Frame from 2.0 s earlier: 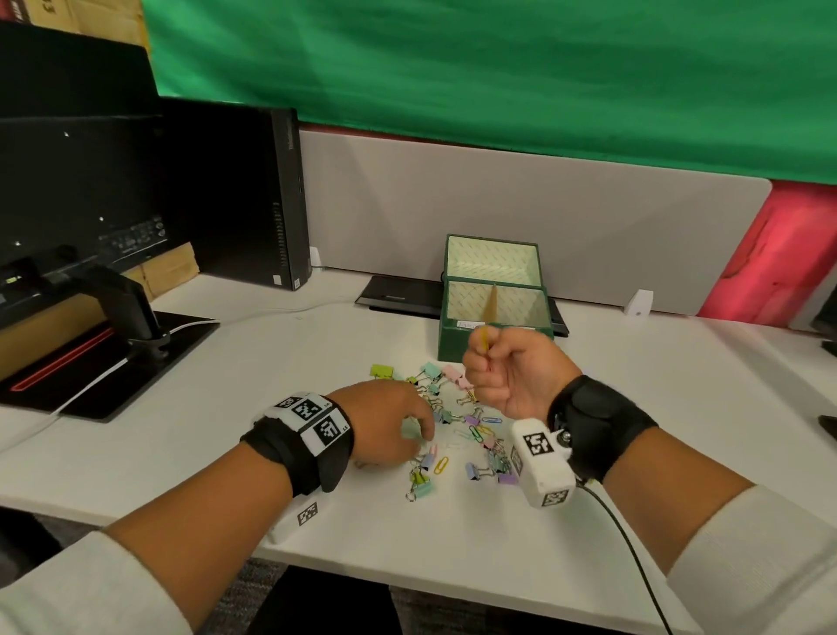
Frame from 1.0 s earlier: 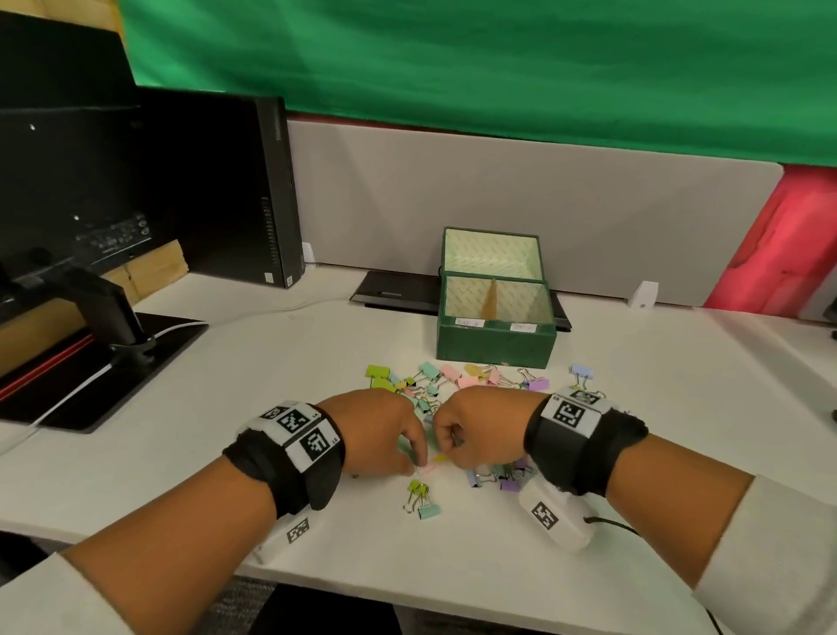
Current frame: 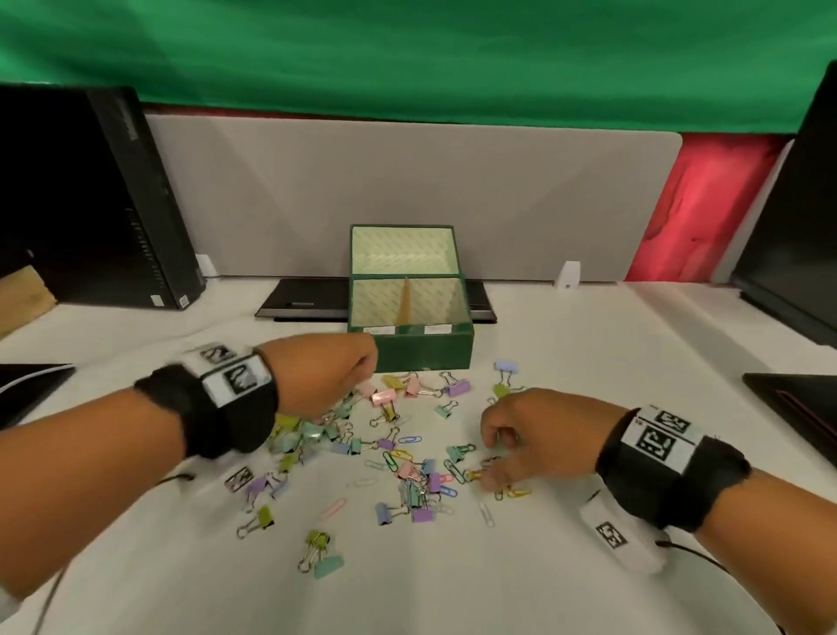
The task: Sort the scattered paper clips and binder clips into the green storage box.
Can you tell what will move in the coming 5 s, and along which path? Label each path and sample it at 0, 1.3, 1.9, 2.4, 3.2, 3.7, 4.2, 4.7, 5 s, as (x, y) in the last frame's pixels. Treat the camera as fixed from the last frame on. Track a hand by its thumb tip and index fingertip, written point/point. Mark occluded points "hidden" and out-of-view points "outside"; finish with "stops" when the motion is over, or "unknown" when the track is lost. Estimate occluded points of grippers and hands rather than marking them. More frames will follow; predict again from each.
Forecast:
large yellow binder clip: (492, 469) (535, 408) stops
left hand: (360, 362)/(356, 380) (443, 423)/(439, 422) (445, 424)/(450, 415) (440, 427)/(440, 426) (449, 494)/(441, 469) (438, 466)/(438, 456) (448, 472)/(448, 475) (441, 295)/(442, 301) (425, 281)/(422, 296)
right hand: (481, 487)/(492, 451) (504, 469)/(501, 470) (491, 469)/(483, 470) (504, 452)/(495, 447) (502, 455)/(503, 453) (485, 455)/(521, 468) (478, 498)/(479, 480) (476, 480)/(497, 480) (482, 468)/(496, 468)

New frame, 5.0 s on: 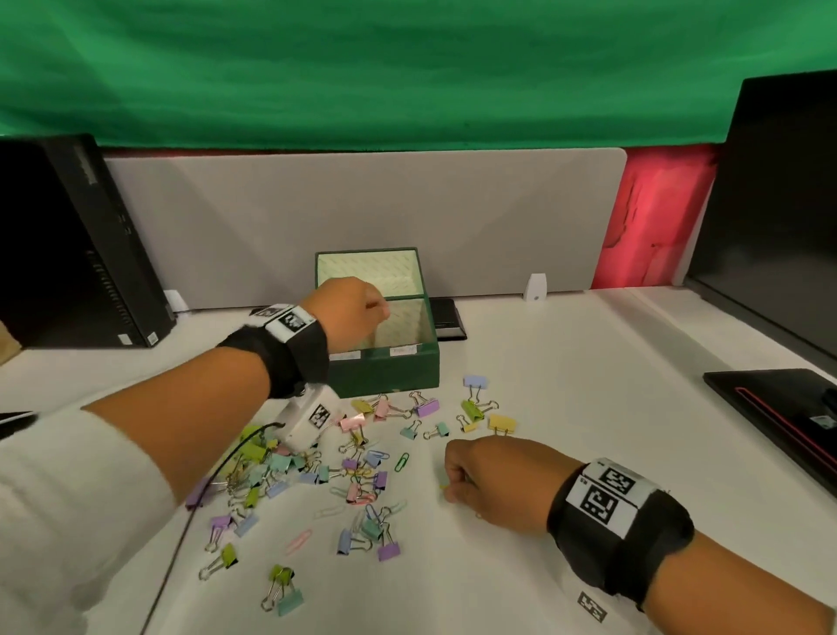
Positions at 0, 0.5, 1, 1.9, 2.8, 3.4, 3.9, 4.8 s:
yellow paper clip: (484, 511) (484, 511) (484, 511) (484, 511) (484, 511) (480, 513) (432, 434) hidden
green paper clip: (402, 461) (402, 461) (402, 461) (402, 461) (402, 461) (342, 498) hidden hidden
left hand: (385, 305)/(383, 319) (261, 470)/(276, 465) (305, 472)/(339, 462) (346, 489)/(360, 472) (320, 456)/(360, 449) (335, 496)/(336, 499) (318, 477)/(313, 496) (330, 477)/(334, 483)
right hand: (446, 488)/(461, 487) (398, 319)/(407, 322) (367, 349)/(356, 360) (398, 464)/(364, 455) (392, 399)/(397, 392) (477, 515)/(474, 502) (439, 433)/(423, 428) (402, 335)/(400, 336)

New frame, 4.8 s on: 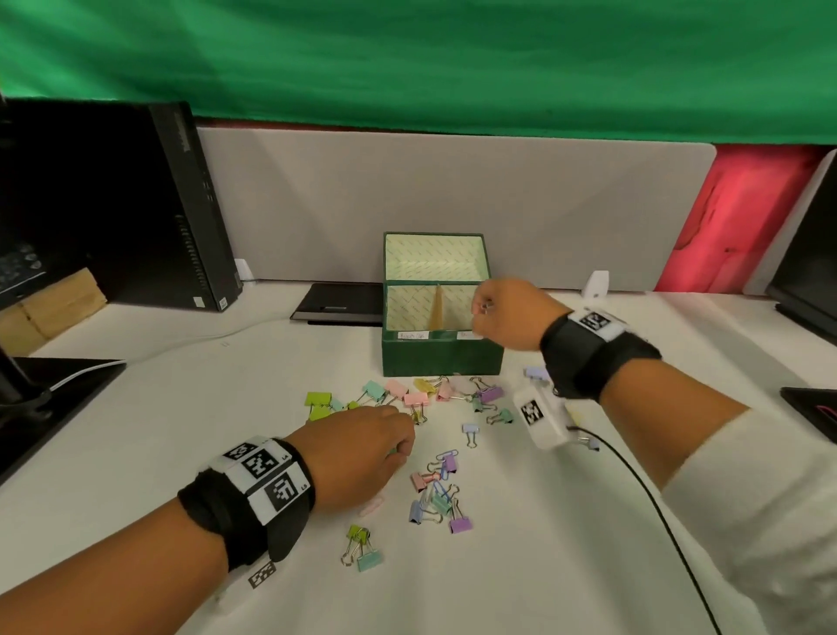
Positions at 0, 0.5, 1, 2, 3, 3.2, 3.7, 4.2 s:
left hand: (405, 448)/(407, 455) (420, 357)/(423, 367) (468, 300)/(484, 286) (404, 446)/(406, 432) (382, 424)/(406, 420) (379, 474)/(390, 474) (385, 497)/(382, 495) (382, 489)/(375, 496)
right hand: (477, 319)/(473, 320) (493, 419)/(472, 418) (492, 429)/(472, 429) (469, 434)/(452, 411) (448, 473)/(433, 477) (457, 470)/(455, 477) (463, 443)/(468, 457) (430, 496)/(448, 471)

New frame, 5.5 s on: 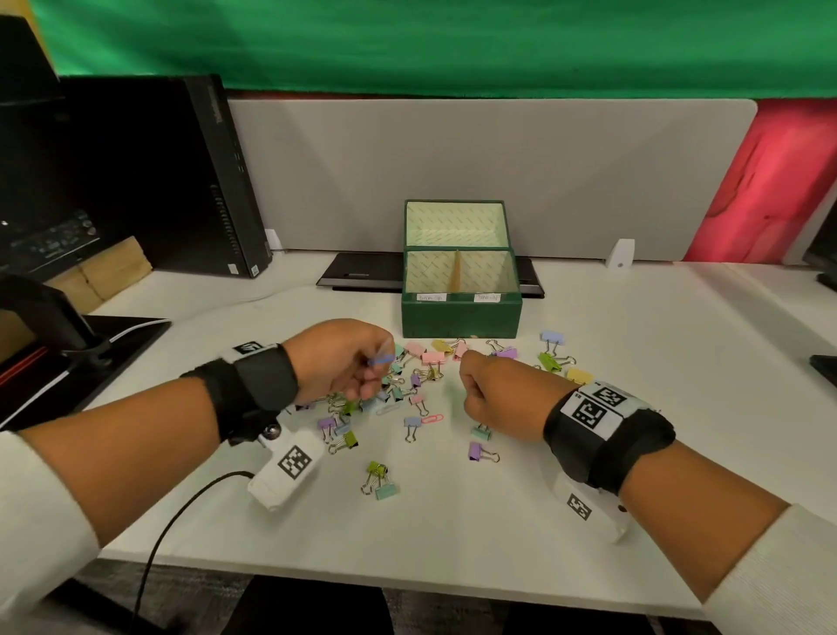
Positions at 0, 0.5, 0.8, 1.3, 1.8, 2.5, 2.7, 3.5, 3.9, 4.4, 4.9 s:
left hand: (378, 358)/(376, 367) (381, 366)/(384, 378) (393, 409)/(387, 405) (398, 411)/(396, 410) (387, 416)/(381, 416) (474, 266)/(469, 279) (485, 265)/(489, 274) (399, 322)/(417, 324) (355, 390)/(369, 366) (326, 345)/(340, 342) (339, 363)/(342, 349)
right hand: (472, 392)/(470, 390) (427, 411)/(429, 416) (434, 413)/(437, 419) (439, 404)/(443, 406) (425, 390)/(432, 386) (496, 263)/(473, 253) (500, 264)/(484, 258) (465, 313)/(450, 313) (386, 391)/(376, 361) (404, 367)/(390, 378) (388, 360)/(385, 355)

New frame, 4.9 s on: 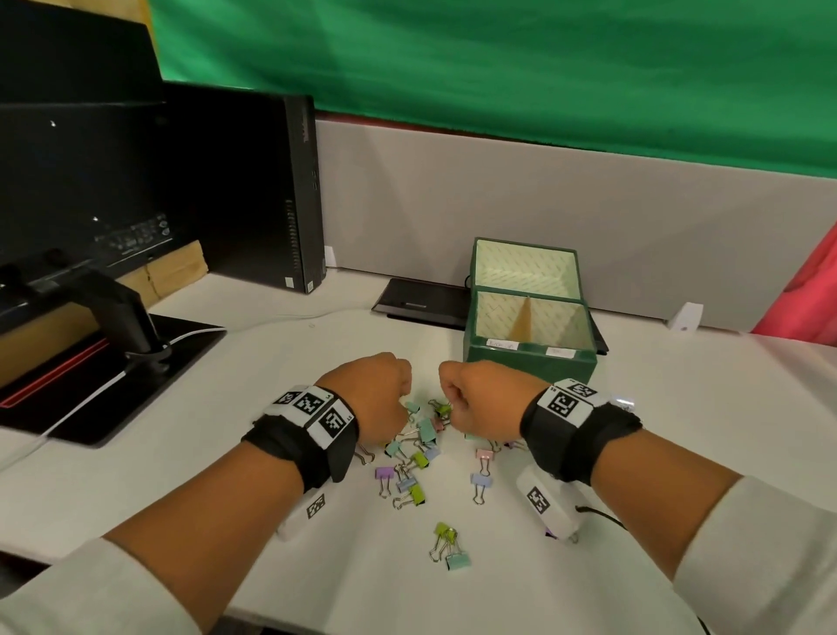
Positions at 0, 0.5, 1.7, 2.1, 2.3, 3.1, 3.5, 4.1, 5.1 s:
left hand: (405, 404)/(408, 388) (415, 402)/(409, 388) (419, 416)/(421, 426) (431, 439)/(439, 429) (429, 443)/(446, 436) (516, 332)/(516, 344) (541, 322)/(587, 310) (354, 456)/(367, 425) (401, 492)/(402, 481)
right hand: (459, 409)/(457, 403) (449, 418)/(436, 414) (462, 423)/(461, 423) (502, 325)/(504, 335) (557, 314)/(547, 309) (686, 461)/(657, 440) (679, 451)/(656, 431) (689, 469)/(687, 474) (593, 494)/(588, 521)

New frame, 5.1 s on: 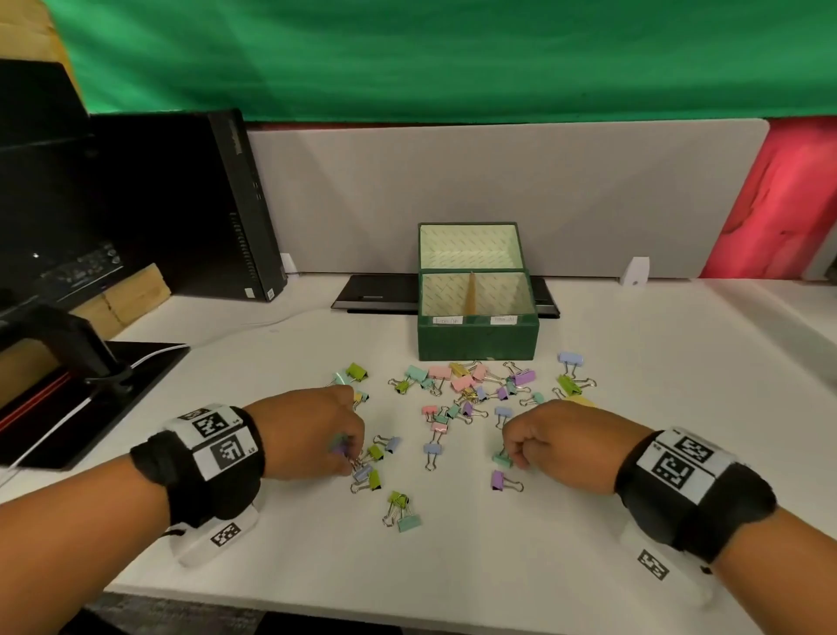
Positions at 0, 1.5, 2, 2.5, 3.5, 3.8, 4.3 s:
left hand: (355, 468)/(357, 459) (353, 347)/(371, 333) (332, 401)/(342, 347) (344, 400)/(370, 404) (355, 458)/(363, 443) (379, 408)/(368, 400) (461, 280)/(460, 271)
right hand: (529, 442)/(525, 467) (470, 401)/(475, 407) (429, 305)/(430, 292) (452, 413)/(417, 414) (473, 353)/(459, 356) (503, 472)/(486, 448) (510, 412)/(492, 395)

